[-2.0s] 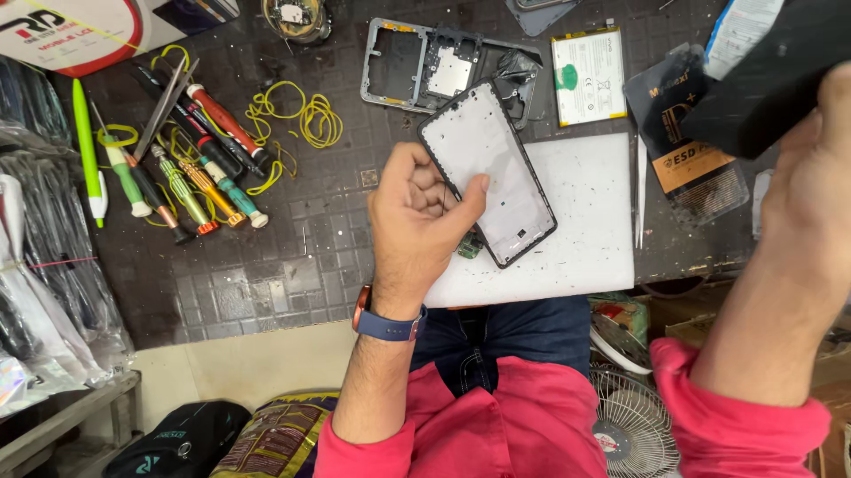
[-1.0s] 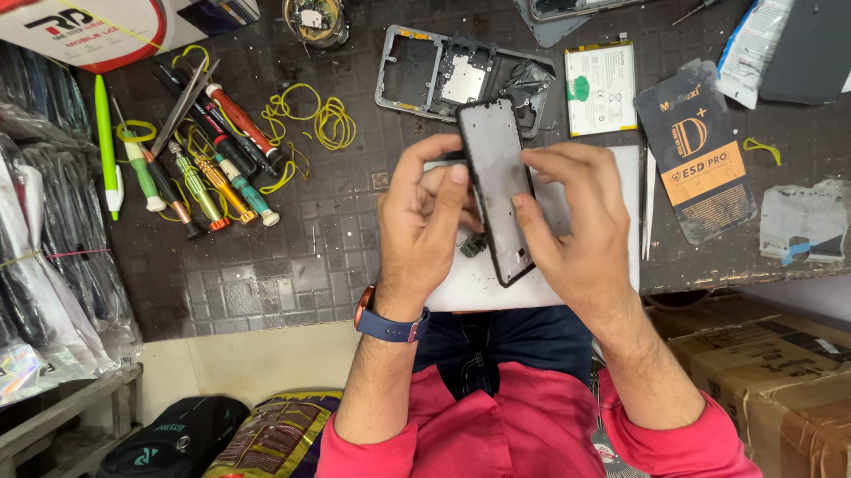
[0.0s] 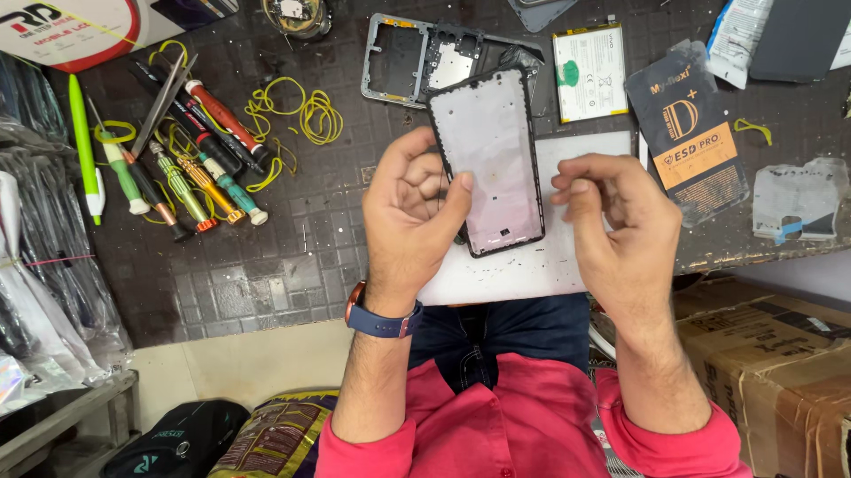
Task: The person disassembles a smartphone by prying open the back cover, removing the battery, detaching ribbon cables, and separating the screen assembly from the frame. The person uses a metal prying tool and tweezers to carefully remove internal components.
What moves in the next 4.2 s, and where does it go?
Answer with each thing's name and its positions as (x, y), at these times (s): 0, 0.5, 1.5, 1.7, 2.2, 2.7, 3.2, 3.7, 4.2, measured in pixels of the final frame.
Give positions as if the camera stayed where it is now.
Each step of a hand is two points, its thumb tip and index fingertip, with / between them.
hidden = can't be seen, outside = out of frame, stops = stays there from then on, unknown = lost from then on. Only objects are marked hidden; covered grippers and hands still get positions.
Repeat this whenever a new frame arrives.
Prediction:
right hand: (578, 184)/(573, 171) (546, 251)/(544, 229) (538, 258)/(540, 245) (540, 254)/(546, 238) (533, 256)/(537, 246) (708, 215)/(709, 213) (536, 273)/(544, 252) (500, 263)/(508, 254) (483, 267)/(486, 255)

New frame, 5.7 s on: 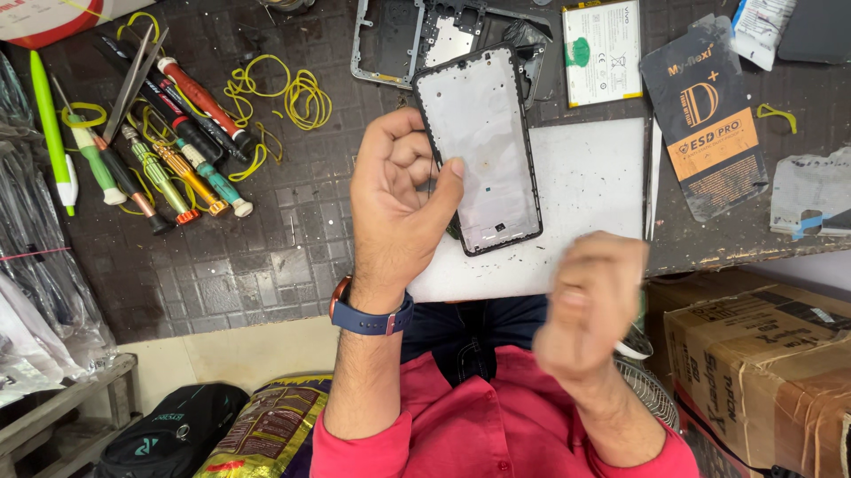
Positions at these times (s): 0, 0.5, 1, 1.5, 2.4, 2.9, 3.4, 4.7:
opened smartphone chassis: (479, 151) (482, 163) (493, 176) (546, 162) (541, 161) (542, 160) (545, 162) (550, 160)
small green circuit board: hidden hidden hidden (486, 197) (484, 191) (486, 191) (490, 167) (523, 103)
left hand: (459, 167)/(428, 117) (463, 171)/(436, 118) (466, 178)/(452, 132) (475, 181)/(468, 138) (460, 188)/(475, 147) (465, 190)/(460, 150) (462, 170)/(439, 136) (482, 115)/(484, 89)
right hand: (574, 285)/(561, 283) (506, 269)/(560, 217) (495, 255)/(530, 220) (586, 227)/(599, 210) (585, 227)/(601, 201) (587, 224)/(600, 200) (588, 225)/(603, 201) (608, 226)/(610, 196)

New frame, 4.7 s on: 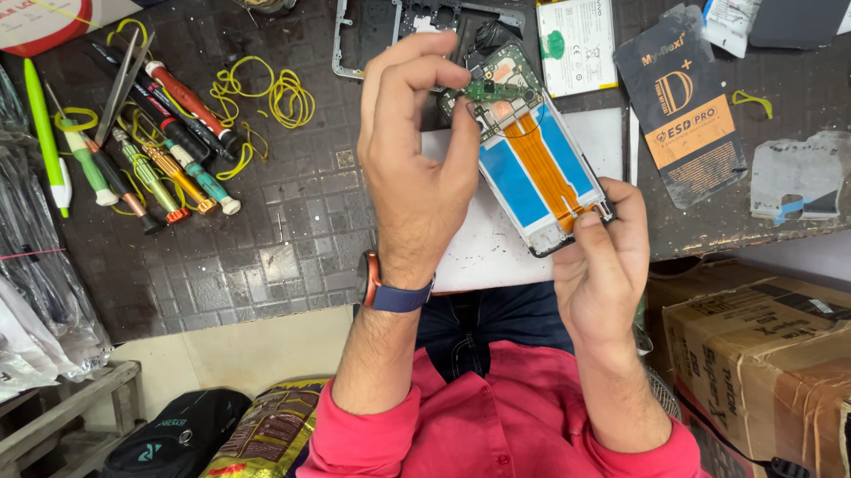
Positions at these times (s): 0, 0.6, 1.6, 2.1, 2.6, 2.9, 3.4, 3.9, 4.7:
opened smartphone chassis: (531, 150) (501, 186) (492, 215) (494, 219) (498, 217) stops
small green circuit board: (493, 93) (471, 119) (499, 132) (499, 133) (502, 130) (502, 131) (509, 122) (510, 123) hidden
left hand: (455, 106)/(454, 80) (470, 137)/(459, 79) (469, 136)/(522, 115) (468, 137)/(522, 117) (478, 140)/(525, 122) (480, 144)/(522, 126) (480, 148)/(520, 121) (486, 153)/(523, 123) (487, 146)/(530, 118)
right hand: (590, 213)/(591, 184) (585, 252)/(574, 220) (513, 258)/(477, 218) (535, 229)/(519, 187) (517, 199)/(518, 176) (517, 193)/(516, 168) (515, 191)/(516, 170) (517, 191)/(525, 173) (517, 211)/(514, 193)

